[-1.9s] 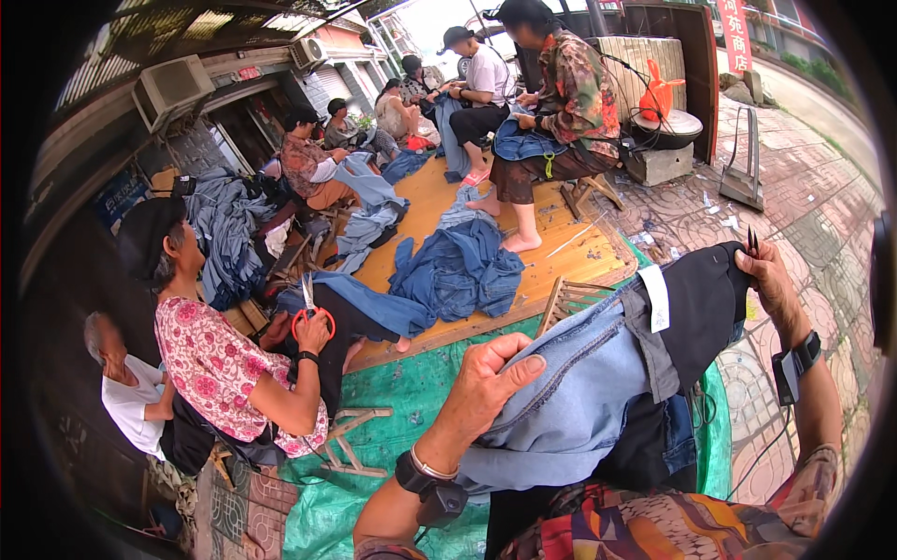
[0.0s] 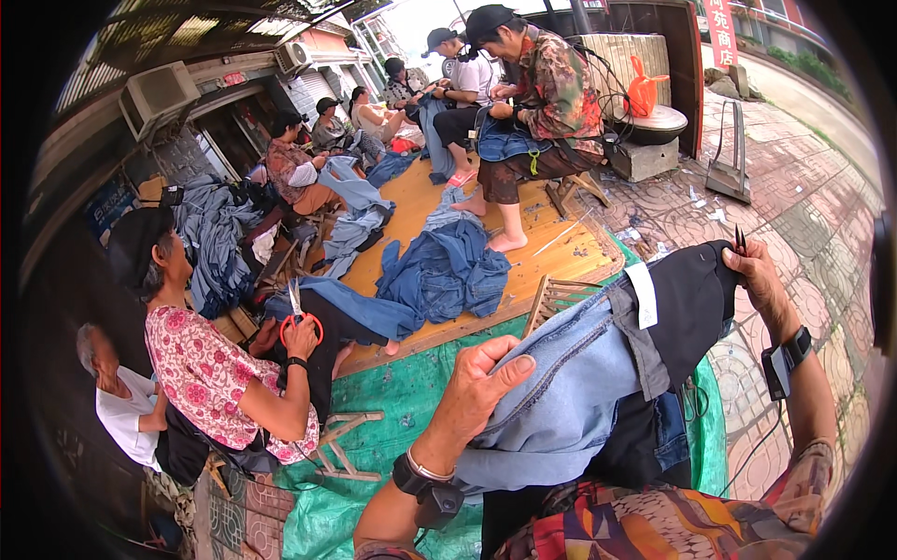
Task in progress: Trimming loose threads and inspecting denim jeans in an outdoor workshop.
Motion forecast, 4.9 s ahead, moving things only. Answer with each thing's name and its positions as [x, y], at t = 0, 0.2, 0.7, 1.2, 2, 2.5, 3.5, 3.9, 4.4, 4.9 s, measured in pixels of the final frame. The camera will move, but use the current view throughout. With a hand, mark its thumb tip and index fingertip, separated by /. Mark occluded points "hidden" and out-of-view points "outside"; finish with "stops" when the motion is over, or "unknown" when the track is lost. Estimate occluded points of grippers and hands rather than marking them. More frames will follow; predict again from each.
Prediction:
light blue inside-out jeans: [589, 368] [589, 369] [590, 370] [589, 365] [587, 367] [588, 368] [576, 358] [561, 334] [566, 337] [584, 366]
small thread snips: [740, 244] [741, 244] [742, 245] [745, 244] [745, 247] [747, 251] [744, 251] [771, 207] [739, 193] [742, 239]
right hand: [724, 249]/[732, 261] [724, 250]/[732, 261] [726, 252]/[736, 263] [730, 251]/[732, 262] [730, 254]/[733, 264] [731, 256]/[733, 265] [729, 256]/[729, 266] [754, 204]/[751, 212] [728, 190]/[727, 209] [730, 243]/[732, 257]

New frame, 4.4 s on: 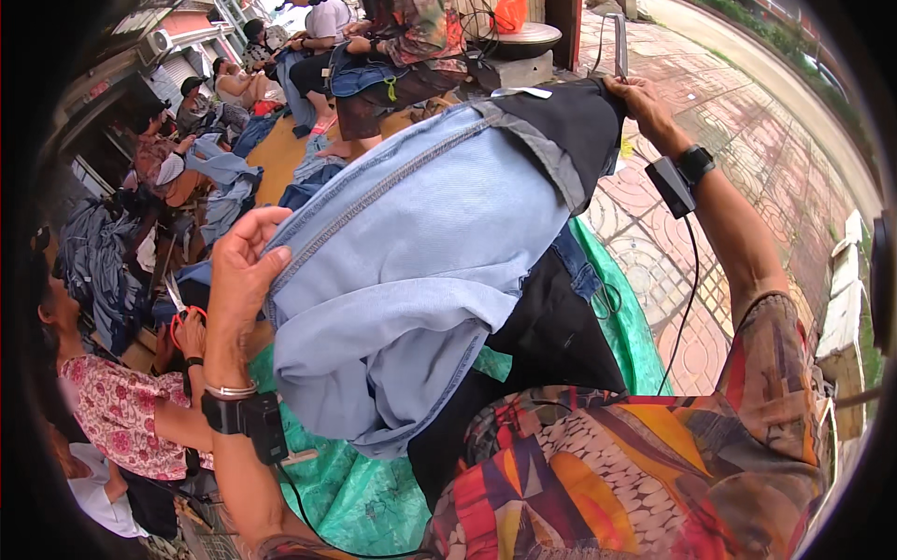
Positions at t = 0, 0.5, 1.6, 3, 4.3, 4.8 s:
light blue inside-out jeans: [435, 252] [468, 282] [440, 290] [413, 352] [480, 346] [486, 349]
small thread snips: [621, 80] [630, 130] [470, 306] [482, 230] [596, 164] [606, 198]
left hand: [288, 256]/[288, 216] [411, 316]/[408, 292] [395, 323]/[377, 276] [421, 448]/[416, 446] [376, 360]/[360, 323] [371, 399]/[368, 367]
right hand: [607, 77]/[608, 97] [617, 134]/[621, 148] [476, 302]/[471, 285] [483, 256]/[480, 246] [582, 189]/[581, 184] [592, 210]/[614, 216]

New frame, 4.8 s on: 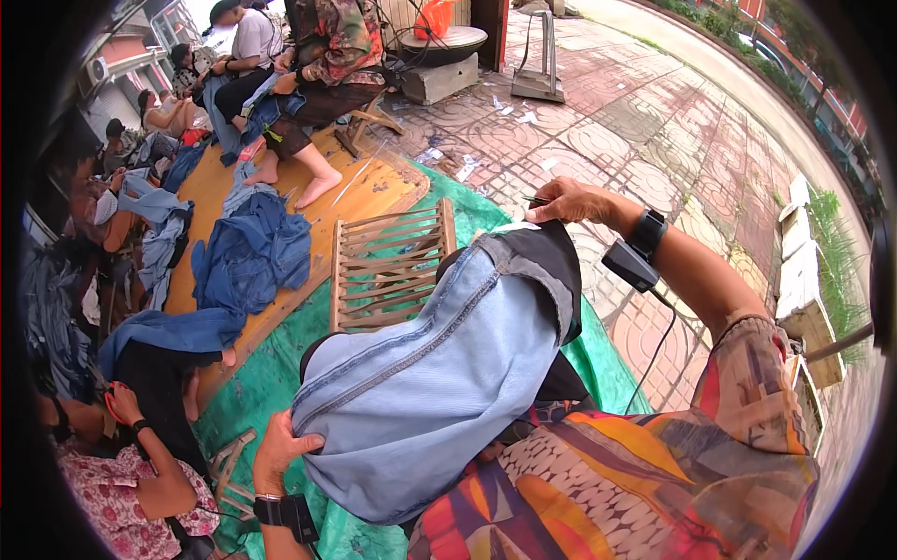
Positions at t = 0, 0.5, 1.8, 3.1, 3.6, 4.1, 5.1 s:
light blue inside-out jeans: [435, 375] [434, 374] [475, 376] [466, 377] [476, 367] [468, 347] [490, 366]
small thread snips: [540, 202] [547, 196] [510, 295] [623, 171] [588, 213] [564, 196] [669, 306]
left hand: [329, 444]/[319, 409] [311, 406]/[285, 362] [492, 308]/[484, 273] [485, 313]/[482, 304] [486, 317]/[484, 304] [515, 367]/[528, 345] [431, 460]/[446, 441]
right hand: [526, 216]/[550, 219] [523, 212]/[527, 203] [512, 306]/[508, 285] [613, 172]/[621, 171] [570, 216]/[572, 213] [556, 198]/[560, 226] [659, 326]/[654, 318]

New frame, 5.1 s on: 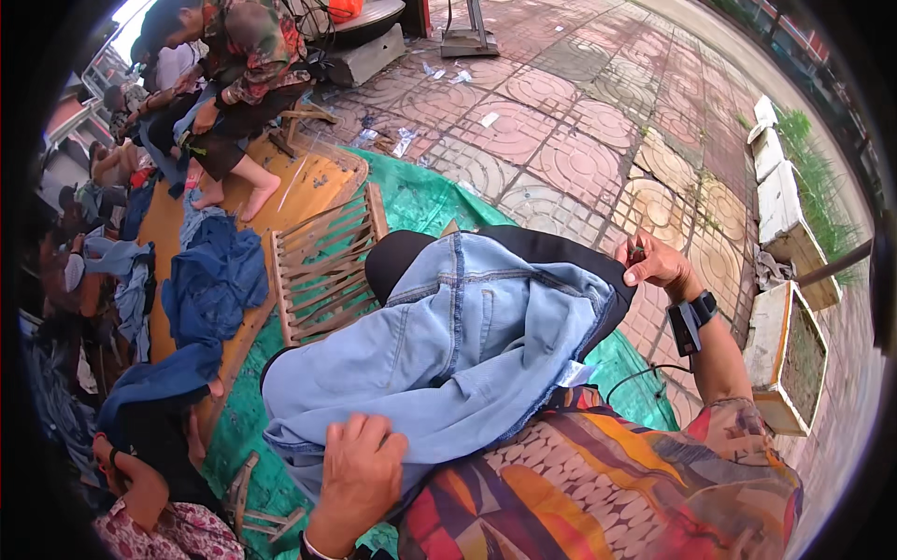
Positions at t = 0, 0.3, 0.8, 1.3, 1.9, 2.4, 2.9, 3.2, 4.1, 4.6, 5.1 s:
light blue inside-out jeans: [448, 350] [446, 359] [452, 363] [448, 360] [449, 361] [447, 362] [446, 357] [433, 363] [337, 410] [337, 410] [398, 394]
small thread snips: [635, 253] [632, 249] [593, 234] [514, 265] [530, 258] [609, 179] [616, 213] [606, 264] [485, 339] [455, 339] [472, 250]
left hand: [397, 465]/[405, 444] [395, 501]/[389, 490] [352, 411]/[331, 374] [393, 374]/[376, 322] [395, 376]/[377, 325] [395, 380]/[376, 328] [385, 377]/[372, 329] [386, 384]/[373, 338] [512, 392]/[505, 369] [478, 385]/[475, 368] [365, 436]/[342, 407]
right hand: [626, 277]/[620, 268] [624, 273]/[615, 266] [585, 251]/[575, 258] [513, 287]/[518, 259] [525, 274]/[535, 263] [602, 183]/[600, 179] [654, 199]/[579, 241] [678, 223]/[589, 323] [496, 394]/[474, 366] [481, 389]/[457, 365] [467, 298]/[460, 259]

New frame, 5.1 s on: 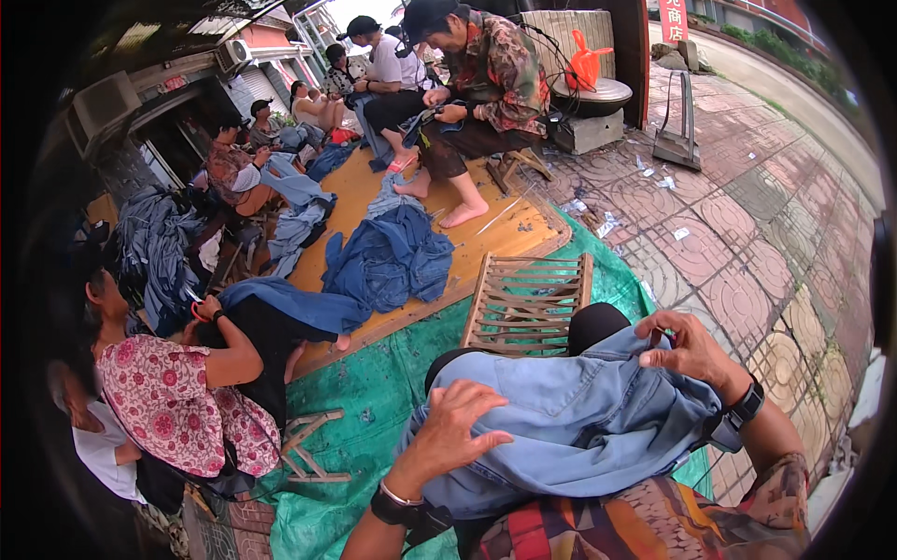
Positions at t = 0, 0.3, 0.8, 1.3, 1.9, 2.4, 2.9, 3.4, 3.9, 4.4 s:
light blue inside-out jeans: [561, 417] [554, 416] [425, 293] [545, 403] [557, 397] [556, 390] [532, 381] [505, 353] [450, 339] [546, 422]
small thread snips: [659, 336] [667, 321] [668, 90] [709, 286] [703, 287] [706, 289] [722, 278] [714, 272] [765, 215] [720, 321]
left hand: [506, 439]/[504, 408] [444, 448]/[455, 425] [162, 348]/[156, 330] [462, 542]/[474, 522] [415, 410]/[404, 396] [402, 396]/[404, 398] [328, 301]/[331, 312] [290, 208]/[294, 220] [173, 177]/[182, 170] [461, 502]/[454, 494]
right hand: [643, 369]/[645, 339] [653, 342]/[652, 331] [636, 116]/[641, 121] [692, 302]/[700, 301] [687, 304]/[697, 303] [688, 305]/[697, 304] [710, 291]/[722, 301] [699, 280]/[710, 292] [741, 224]/[738, 212] [707, 333]/[707, 328]

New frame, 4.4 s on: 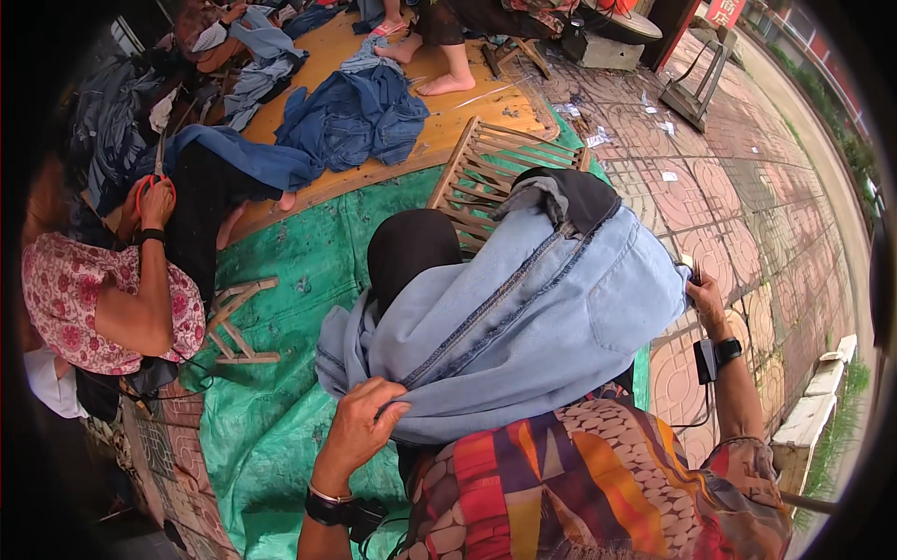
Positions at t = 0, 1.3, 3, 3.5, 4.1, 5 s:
light blue inside-out jeans: [512, 322] [524, 305] [296, 362] [109, 368] [422, 244] [431, 270]
small thread snips: [695, 273] [684, 254] [659, 207] [564, 131] hidden hidden
left hand: [405, 408]/[398, 396] [450, 388]/[391, 298] [198, 320]/[197, 271] unknown
right hand: [681, 280]/[680, 275] [677, 259]/[677, 249] [650, 208]/[649, 212] [518, 162]/[493, 104] [513, 304]/[442, 241] [496, 233]/[468, 235]

